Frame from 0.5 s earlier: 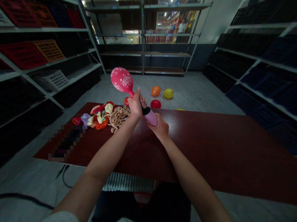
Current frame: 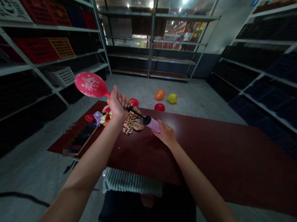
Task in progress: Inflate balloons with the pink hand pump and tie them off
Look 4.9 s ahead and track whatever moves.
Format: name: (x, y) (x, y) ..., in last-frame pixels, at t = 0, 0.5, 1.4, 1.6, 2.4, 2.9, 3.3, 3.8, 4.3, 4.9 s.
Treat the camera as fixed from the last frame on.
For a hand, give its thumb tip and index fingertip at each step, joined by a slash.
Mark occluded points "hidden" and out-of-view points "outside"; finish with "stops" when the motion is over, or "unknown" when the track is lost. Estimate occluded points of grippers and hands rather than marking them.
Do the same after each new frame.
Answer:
pink hand pump: (149, 121) (158, 117) (154, 119) (151, 120) (159, 118) (152, 122) (149, 121) stops
pink-red Happy Birthday balloon: (91, 85) (97, 58) (120, 78) (102, 78) (123, 95) (109, 105) (87, 98) (94, 104) (110, 107) (83, 107)
left hand: (113, 83)/(117, 99) (125, 66)/(130, 83) (140, 83)/(141, 99) (125, 77)/(127, 96) (135, 91)/(142, 104) (124, 101)/(133, 111) (97, 93)/(109, 104) (108, 97)/(119, 110) (122, 104)/(131, 113) (98, 100)/(105, 107)
right hand: (154, 130)/(154, 121) (156, 127)/(159, 119) (154, 127)/(156, 119) (154, 128)/(155, 119) (164, 125)/(165, 119) (158, 127)/(159, 120) (158, 128)/(159, 121) (158, 128)/(157, 122) (154, 129)/(155, 122) (157, 126)/(158, 119)

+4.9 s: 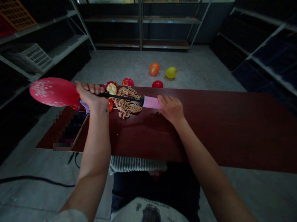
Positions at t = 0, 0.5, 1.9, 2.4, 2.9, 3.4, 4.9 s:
pink hand pump: (146, 102) (148, 104) (152, 104) (147, 106) (147, 106) (150, 105) (149, 103)
pink-red Happy Birthday balloon: (55, 92) (62, 90) (59, 91) (94, 90) (78, 90) (48, 87) (41, 90)
left hand: (76, 80)/(87, 89) (81, 79)/(93, 91) (82, 80)/(97, 92) (111, 80)/(126, 96) (99, 81)/(108, 92) (78, 77)/(91, 90) (71, 77)/(84, 89)
right hand: (157, 105)/(157, 97) (159, 109)/(159, 101) (163, 110)/(164, 102) (155, 114)/(155, 104) (156, 111)/(157, 103) (160, 111)/(160, 102) (159, 108)/(161, 100)

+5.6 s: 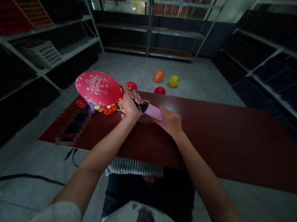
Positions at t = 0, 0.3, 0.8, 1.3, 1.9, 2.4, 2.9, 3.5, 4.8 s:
pink hand pump: (151, 111) (149, 109) (156, 107) (153, 111) (149, 109) (149, 110) (153, 111) (152, 110) (149, 110)
pink-red Happy Birthday balloon: (98, 89) (88, 88) (55, 88) (98, 91) (80, 87) (55, 86) (100, 91) (83, 90) (95, 90)
left hand: (121, 82)/(131, 98) (112, 84)/(119, 94) (85, 76)/(98, 92) (117, 82)/(132, 101) (105, 82)/(112, 93) (82, 78)/(93, 90) (124, 88)/(132, 101) (102, 80)/(112, 94) (119, 82)/(126, 100)
right hand: (156, 117)/(157, 108) (158, 114)/(159, 107) (165, 113)/(169, 106) (157, 119)/(159, 110) (157, 115)/(160, 107) (158, 117)/(159, 109) (158, 118)/(159, 110) (160, 114)/(162, 107) (154, 116)/(156, 107)

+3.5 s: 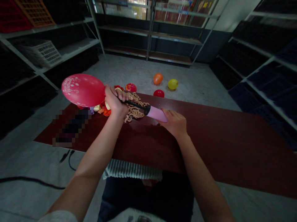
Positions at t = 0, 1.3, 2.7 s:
pink hand pump: (153, 112) (150, 112) (166, 108)
pink-red Happy Birthday balloon: (84, 90) (97, 91) (125, 77)
left hand: (104, 81)/(114, 95) (121, 84)/(127, 101) (149, 79)/(154, 92)
right hand: (160, 117)/(162, 109) (154, 118)/(156, 110) (166, 115)/(169, 108)

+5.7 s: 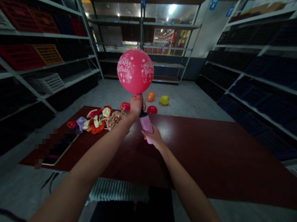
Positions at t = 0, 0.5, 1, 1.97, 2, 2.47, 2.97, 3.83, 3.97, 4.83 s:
pink hand pump: (146, 123) (136, 124) (137, 120) (137, 124) (137, 124) (132, 124) (141, 122) (133, 126) (131, 125) (147, 122)
pink-red Happy Birthday balloon: (135, 72) (94, 75) (77, 27) (101, 88) (100, 85) (55, 57) (112, 40) (85, 80) (67, 76) (136, 66)
left hand: (142, 93)/(142, 101) (117, 90)/(118, 96) (109, 56)/(112, 71) (123, 97)/(122, 103) (122, 97)/(121, 103) (94, 77)/(96, 84) (129, 71)/(129, 82) (111, 92)/(111, 101) (101, 85)/(102, 96) (149, 81)/(145, 98)

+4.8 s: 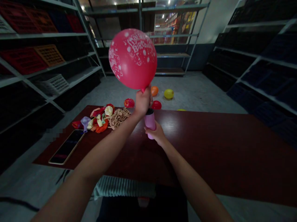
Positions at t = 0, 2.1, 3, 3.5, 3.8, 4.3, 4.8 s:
pink hand pump: (150, 120) (139, 121) (137, 120) (149, 117) (142, 120) (135, 124) (141, 120)
pink-red Happy Birthday balloon: (133, 59) (102, 80) (15, 23) (128, 72) (98, 84) (54, 87) (50, 44)
left hand: (149, 75)/(146, 94) (126, 95)/(124, 103) (86, 53)/(95, 75) (140, 81)/(140, 96) (125, 89)/(127, 102) (91, 86)/(96, 98) (99, 59)/(107, 76)

